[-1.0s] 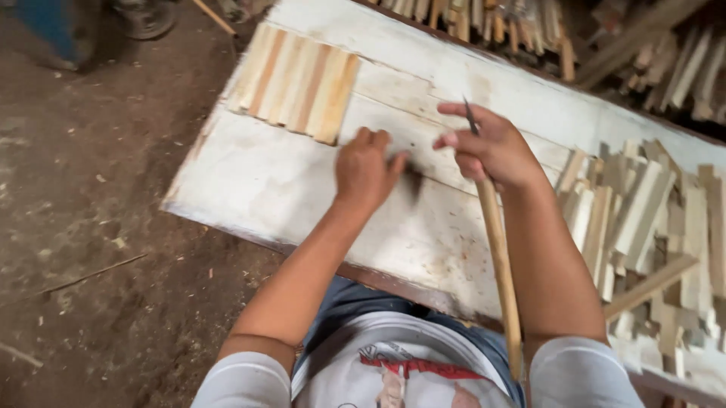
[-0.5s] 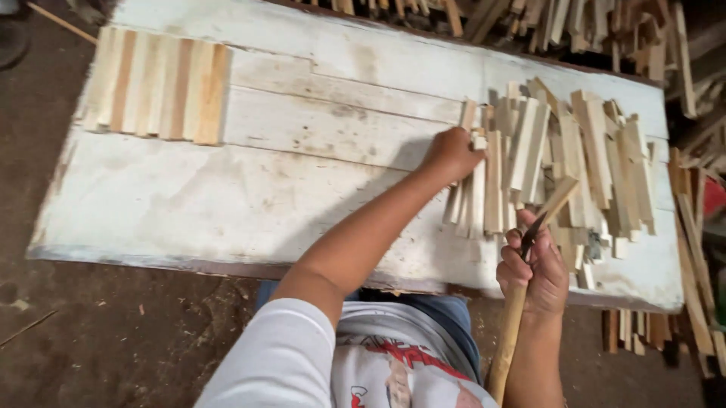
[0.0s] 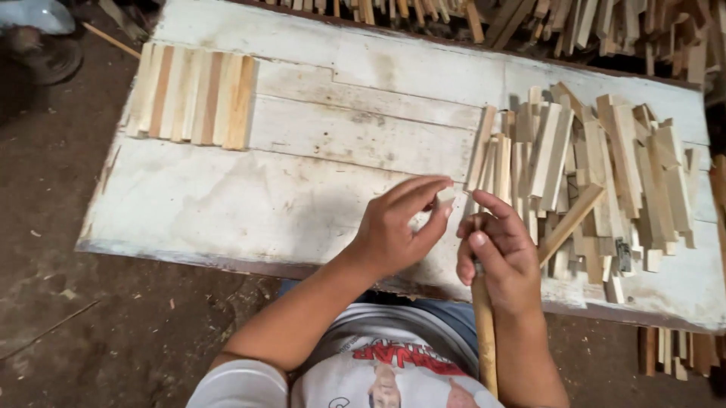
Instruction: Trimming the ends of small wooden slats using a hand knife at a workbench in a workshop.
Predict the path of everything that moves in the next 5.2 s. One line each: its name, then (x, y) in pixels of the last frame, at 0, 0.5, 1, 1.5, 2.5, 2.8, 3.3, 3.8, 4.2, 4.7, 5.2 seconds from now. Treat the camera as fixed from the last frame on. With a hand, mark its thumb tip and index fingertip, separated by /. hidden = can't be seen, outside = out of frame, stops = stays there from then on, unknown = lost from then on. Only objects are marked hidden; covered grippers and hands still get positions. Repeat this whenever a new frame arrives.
knife with long wooden handle: (483, 312) (433, 314) (452, 311) (423, 318) (431, 315) (434, 311) (417, 313) (423, 313) (430, 302) (416, 312) (430, 304)
pale wooden slat: (438, 206) (373, 241) (373, 255) (355, 246) (355, 254) (343, 248) (354, 245) (359, 250) (355, 261) (350, 248) (348, 260)
left hand: (445, 203)/(450, 180) (387, 231)/(395, 208) (398, 242)/(404, 219) (380, 237)/(379, 231) (385, 239)/(378, 237) (366, 225)/(372, 222) (372, 236)/(370, 228) (377, 240)/(374, 233) (379, 250)/(379, 240) (368, 232)/(374, 240) (373, 246)/(378, 254)
right hand: (476, 237)/(479, 195) (408, 251)/(404, 213) (437, 229)/(429, 203) (397, 257)/(388, 219) (406, 251)/(395, 226) (414, 245)/(404, 209) (390, 255)/(380, 222) (399, 256)/(388, 223) (411, 236)/(400, 214) (389, 256)/(379, 226) (407, 238)/(394, 215)

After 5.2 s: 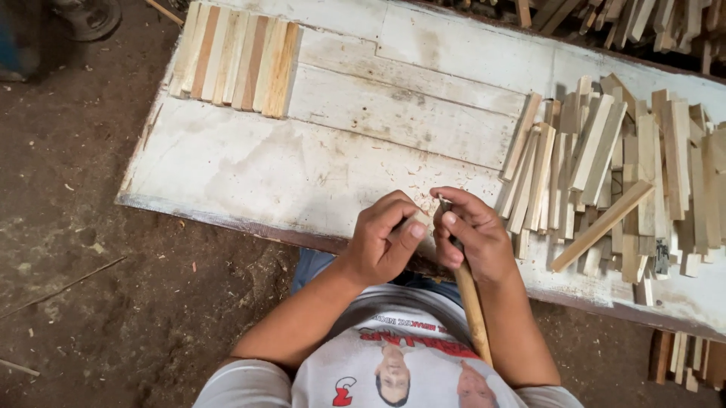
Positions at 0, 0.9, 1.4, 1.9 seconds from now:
knife with long wooden handle: (466, 283) (450, 291) (458, 285) (453, 283)
pale wooden slat: (412, 223) (408, 223) (361, 218) (355, 210)
left hand: (420, 219)/(421, 228) (400, 205)/(401, 232) (294, 173)/(347, 188) (287, 187)/(322, 174)
right hand: (448, 217)/(437, 193) (426, 235)/(416, 203) (436, 221)/(427, 190) (413, 240)/(415, 207)

